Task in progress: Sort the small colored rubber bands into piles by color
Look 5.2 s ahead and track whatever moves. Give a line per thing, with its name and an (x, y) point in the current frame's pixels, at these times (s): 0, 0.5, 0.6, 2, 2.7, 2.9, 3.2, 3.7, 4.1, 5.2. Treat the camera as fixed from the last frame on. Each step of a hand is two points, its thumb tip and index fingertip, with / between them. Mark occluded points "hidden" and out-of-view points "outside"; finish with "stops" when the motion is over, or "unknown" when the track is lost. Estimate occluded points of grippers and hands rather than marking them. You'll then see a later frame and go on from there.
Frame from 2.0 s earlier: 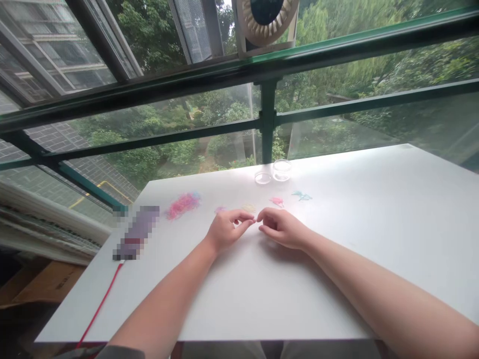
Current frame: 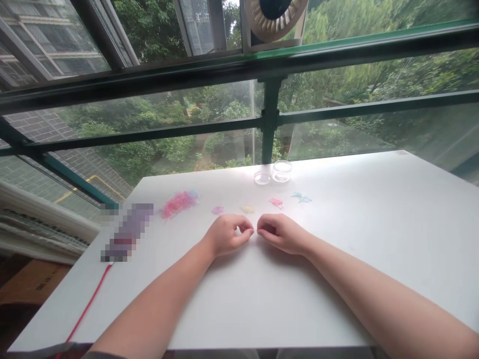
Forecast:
small purple rubber band: (255, 231) (252, 224) (251, 224) (255, 236) (256, 237) (257, 240) (256, 242) (257, 232) (259, 242) (261, 250)
left hand: (249, 233)/(252, 235) (236, 225)/(237, 228) (234, 224)/(235, 227) (249, 236)/(250, 237) (251, 239)/(252, 240) (252, 242)/(252, 243) (249, 242)/(250, 244) (254, 236)/(247, 237) (258, 245)/(249, 243) (253, 253)/(268, 253)
right hand: (262, 233)/(262, 236) (269, 226)/(269, 229) (269, 225)/(269, 229) (262, 238)/(263, 239) (263, 237)/(266, 239) (262, 238)/(263, 239) (263, 248)/(263, 248) (262, 252)/(277, 246) (263, 253)/(276, 248) (262, 254)/(267, 249)

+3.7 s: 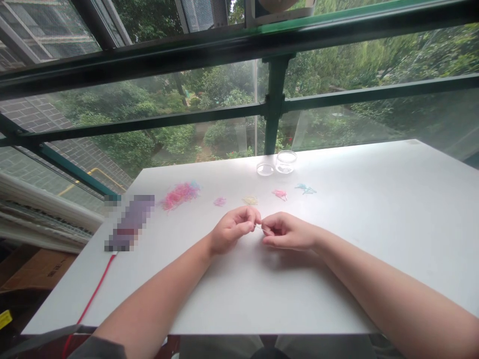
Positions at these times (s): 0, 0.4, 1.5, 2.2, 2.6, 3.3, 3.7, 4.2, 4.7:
small purple rubber band: (260, 223) (262, 234) (264, 241) hidden hidden hidden hidden hidden (219, 200)
left hand: (257, 227)/(250, 228) (261, 236)/(252, 235) (256, 244)/(271, 244) (248, 222)/(257, 206) (247, 224)/(256, 201) (215, 197)/(218, 197) (215, 200)/(218, 198) (211, 205)/(218, 197) (218, 204)/(220, 200)
right hand: (265, 243)/(280, 238) (266, 245)/(279, 239) (265, 245)/(270, 240) (265, 225)/(256, 218) (266, 220)/(255, 208) (267, 217)/(258, 211) (266, 218)/(257, 212) stops

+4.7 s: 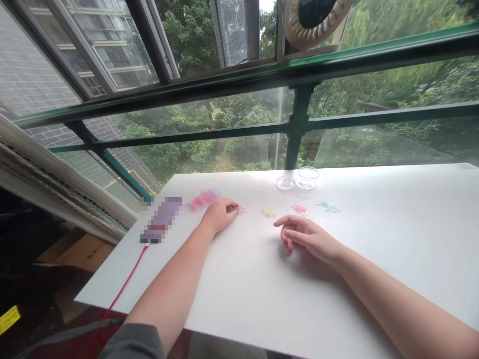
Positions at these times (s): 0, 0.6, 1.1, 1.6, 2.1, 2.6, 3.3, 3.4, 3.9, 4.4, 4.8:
small pink rubber band: hidden hidden hidden hidden hidden (255, 217) (279, 231) (279, 232) (280, 233) (281, 235) (279, 238)
left hand: (238, 212)/(239, 208) (201, 190)/(205, 186) (199, 215)/(196, 210) (185, 213)/(186, 209) (189, 217)/(190, 220) (253, 217)/(255, 217) (277, 236)/(275, 234) (277, 237)/(276, 234) (280, 241)/(277, 236) (279, 238)/(277, 239) (276, 240)/(276, 241)
right hand: (283, 232)/(278, 227) (283, 231)/(277, 226) (284, 231)/(277, 227) (286, 229)/(278, 225) (286, 230)/(278, 227) (282, 234)/(276, 227) (284, 237)/(282, 234) (284, 236)/(282, 235) (284, 235)/(284, 237) stops

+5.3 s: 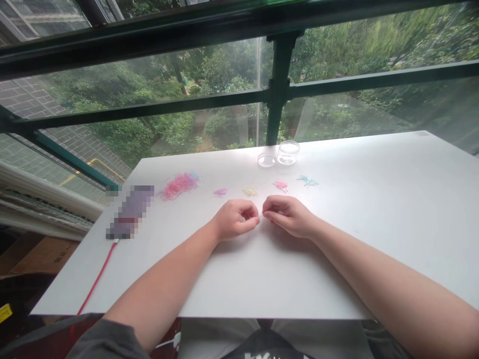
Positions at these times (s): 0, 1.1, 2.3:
right hand: (268, 216)/(268, 219) (267, 214)/(268, 215) (270, 207)/(273, 209)

